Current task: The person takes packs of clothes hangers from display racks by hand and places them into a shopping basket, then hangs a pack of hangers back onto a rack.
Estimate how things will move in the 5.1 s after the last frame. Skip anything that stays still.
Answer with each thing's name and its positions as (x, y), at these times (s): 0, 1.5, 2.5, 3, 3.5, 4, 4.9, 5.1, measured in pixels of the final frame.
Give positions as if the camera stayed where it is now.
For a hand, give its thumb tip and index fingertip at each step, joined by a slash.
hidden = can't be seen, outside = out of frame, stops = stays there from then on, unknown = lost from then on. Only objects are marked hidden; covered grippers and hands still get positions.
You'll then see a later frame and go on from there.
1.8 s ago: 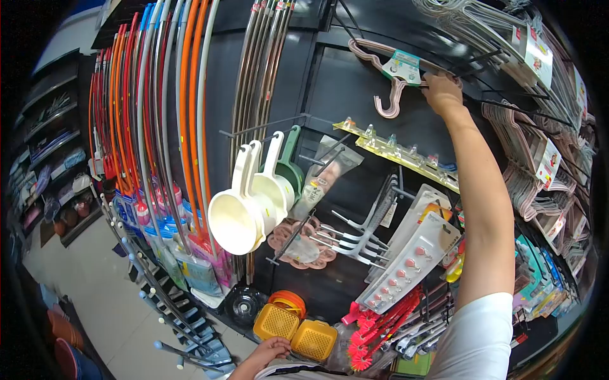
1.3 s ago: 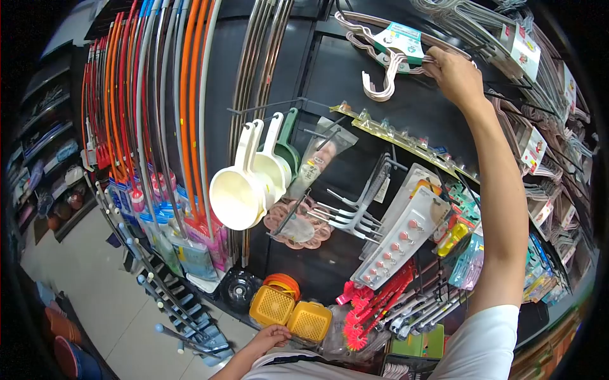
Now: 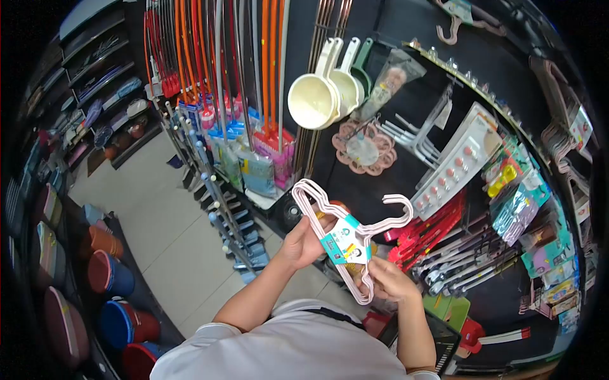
small pink hanger pack with teal label: (344, 242) (373, 329) (444, 352) (443, 356) (424, 343) (416, 344) stops
left hand: (305, 216)/(330, 202) (371, 311)/(374, 304) (395, 333)/(396, 329) (404, 347)/(402, 346) (401, 349)/(399, 349) (401, 348)/(398, 348) (389, 345)/(391, 344) (388, 339)/(388, 337)
right hand: (369, 262)/(356, 268) (383, 342)/(377, 337) (439, 371)/(442, 362) (434, 363)/(433, 364) (416, 349)/(416, 349) (406, 351)/(407, 349) (420, 349)/(420, 349) (429, 346)/(427, 346)

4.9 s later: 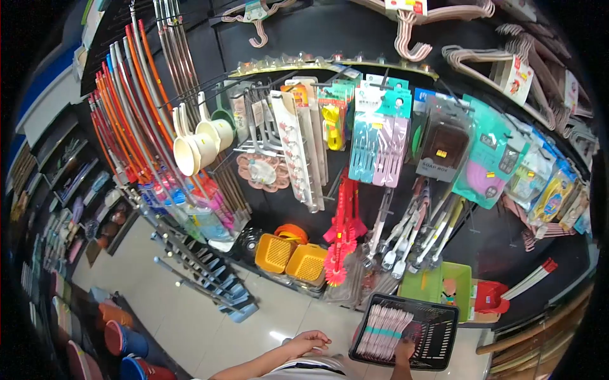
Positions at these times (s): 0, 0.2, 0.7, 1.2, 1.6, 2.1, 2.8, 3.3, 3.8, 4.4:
large pink hanger pack with white label: (406, 6) (406, 6) (406, 6) (406, 6) outside outside (260, 136) (294, 328) (378, 345) (405, 349)
left hand: (323, 341)/(326, 340) (315, 335)/(317, 333) (290, 321)/(294, 319) (285, 301)/(290, 300) (287, 295)/(290, 293) (296, 296)/(301, 295) (209, 240)/(255, 212) (273, 276)/(291, 273) (370, 311)/(374, 315) (395, 322)/(389, 321)
right hand: (403, 339)/(405, 338) (408, 334)/(407, 334) (446, 256)/(444, 250) (432, 14)/outside (441, 16)/(438, 6) outside (318, 239)/(314, 212) (291, 362)/(303, 355) outside/(397, 376) outside/(429, 378)

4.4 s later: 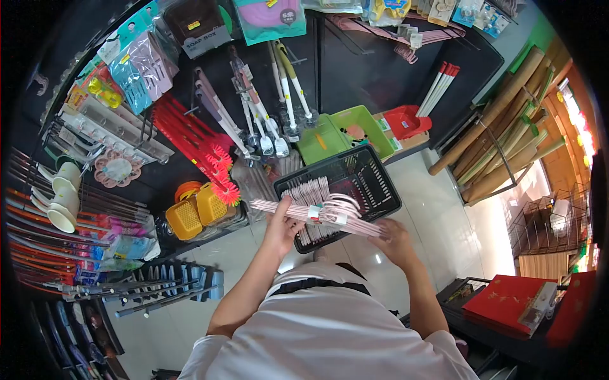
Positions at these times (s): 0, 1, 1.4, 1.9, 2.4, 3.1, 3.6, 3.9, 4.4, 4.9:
large pink hanger pack with white label: (322, 216) (333, 214) (368, 197) (374, 188) stops
left hand: (286, 198)/(288, 200) (296, 185)/(296, 189) (305, 206)/(304, 206) (278, 238)/(279, 238) (279, 248)/(281, 249) (281, 254)/(284, 251) (286, 253)/(287, 246) (277, 252)/(279, 246) (237, 244)/(241, 240) (220, 249)/(224, 242)
right hand: (371, 239)/(377, 228) (364, 244)/(372, 241) (388, 221)/(396, 222) (384, 199)/(390, 202) (384, 198)/(390, 199) (385, 204)/(396, 190) (378, 164)/(376, 163) (335, 99)/(332, 96) unknown

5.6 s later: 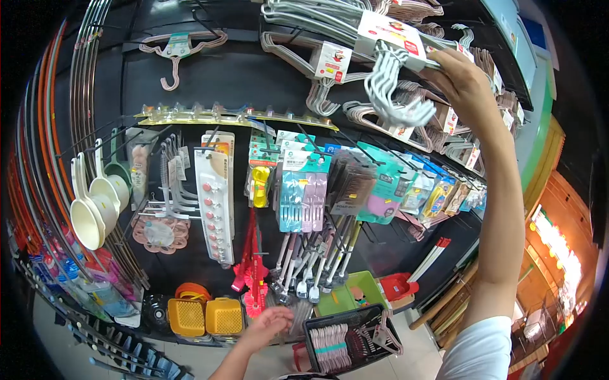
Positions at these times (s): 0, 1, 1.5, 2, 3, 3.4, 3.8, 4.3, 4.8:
gray hanger pack with white label: (390, 40) (355, 325) (348, 351) (349, 362) (376, 334) (374, 336) (374, 336) (376, 334) (380, 332)
left hand: (284, 322)/(287, 312) (325, 330)/(328, 300) (328, 338)/(335, 339) (337, 344)/(342, 346) (326, 371)/(325, 371) (320, 376)/(320, 377) (326, 375)/(327, 376) (325, 375)/(326, 377) outside/(322, 378)
right hand: (427, 72)/(427, 61) (390, 343)/(390, 330) (380, 350)/(376, 349) (386, 375)/(384, 368) (385, 344)/(390, 344) (381, 347)/(388, 340) (391, 346)/(394, 336) (394, 346)/(399, 334) (387, 333)/(388, 328)

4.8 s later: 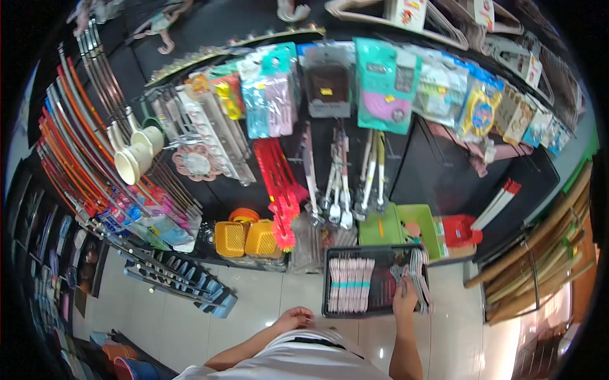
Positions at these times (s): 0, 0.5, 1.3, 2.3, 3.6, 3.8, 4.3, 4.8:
gray hanger pack with white label: (292, 8) (292, 8) outside outside (307, 273) (313, 280) (316, 291) (329, 305)
left hand: (306, 318)/(311, 314) (295, 304)/(297, 302) (244, 275)/(249, 272) (244, 231)/(253, 231) (252, 257)/(273, 256) (264, 267)/(276, 267) (279, 272)/(290, 276) (311, 280)/(318, 286)
right hand: (402, 284)/(406, 277) (395, 131)/(391, 120) outside outside (327, 285)/(327, 283) (341, 279)/(336, 295) (340, 299)/(339, 302) (347, 338)/(356, 328)

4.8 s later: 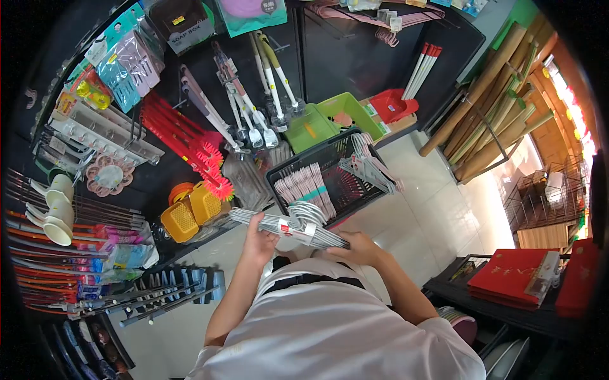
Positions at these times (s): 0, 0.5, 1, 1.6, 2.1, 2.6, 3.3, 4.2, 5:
gray hanger pack with white label: (296, 229) (323, 224) (366, 183) (357, 172) (362, 175) (363, 173) (352, 181) (362, 177) (364, 176)
left hand: (261, 214)/(272, 216) (294, 203)/(305, 207) (283, 229)/(286, 227) (269, 254)/(273, 253) (272, 252)/(275, 252) (275, 256)/(278, 255) (277, 256)/(279, 255) (278, 258)/(280, 257) (279, 260)/(281, 259)
right hand: (331, 254)/(334, 239) (361, 253)/(366, 246) (379, 206)/(386, 202) (362, 191)/(369, 183) (375, 196)/(384, 195) (370, 190)/(374, 193) (371, 198)/(378, 196) (366, 197)/(377, 200) (376, 194)/(384, 193)

